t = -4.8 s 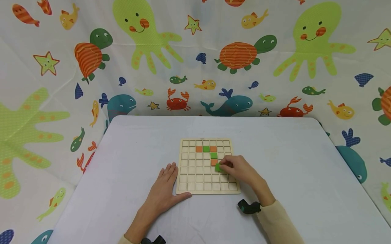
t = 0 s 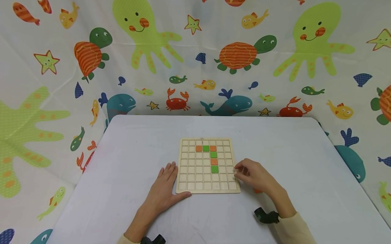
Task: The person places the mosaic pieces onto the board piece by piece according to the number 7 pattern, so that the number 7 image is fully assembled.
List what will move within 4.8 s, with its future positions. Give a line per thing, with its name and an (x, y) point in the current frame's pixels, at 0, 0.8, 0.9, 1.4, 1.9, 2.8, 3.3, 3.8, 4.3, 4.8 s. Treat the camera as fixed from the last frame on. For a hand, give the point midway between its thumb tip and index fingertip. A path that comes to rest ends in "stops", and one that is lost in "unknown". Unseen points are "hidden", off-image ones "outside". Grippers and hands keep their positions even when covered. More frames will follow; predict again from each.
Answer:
orange square mosaic tile: (258, 190) (258, 190) (258, 190) (258, 190) (258, 187) (258, 184) (259, 181) (255, 179) (251, 175) (245, 173)
right hand: (233, 174) (243, 179) (245, 180) (249, 187) (251, 190) (253, 187) (253, 184) (252, 180) (249, 176) (243, 173)

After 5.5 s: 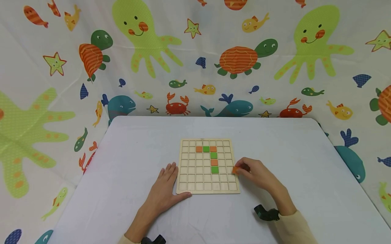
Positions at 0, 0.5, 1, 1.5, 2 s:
orange square mosaic tile: (235, 170) (228, 171) (222, 172) (218, 175) hidden
right hand: (232, 171) (225, 172) (219, 174) (214, 177) unknown

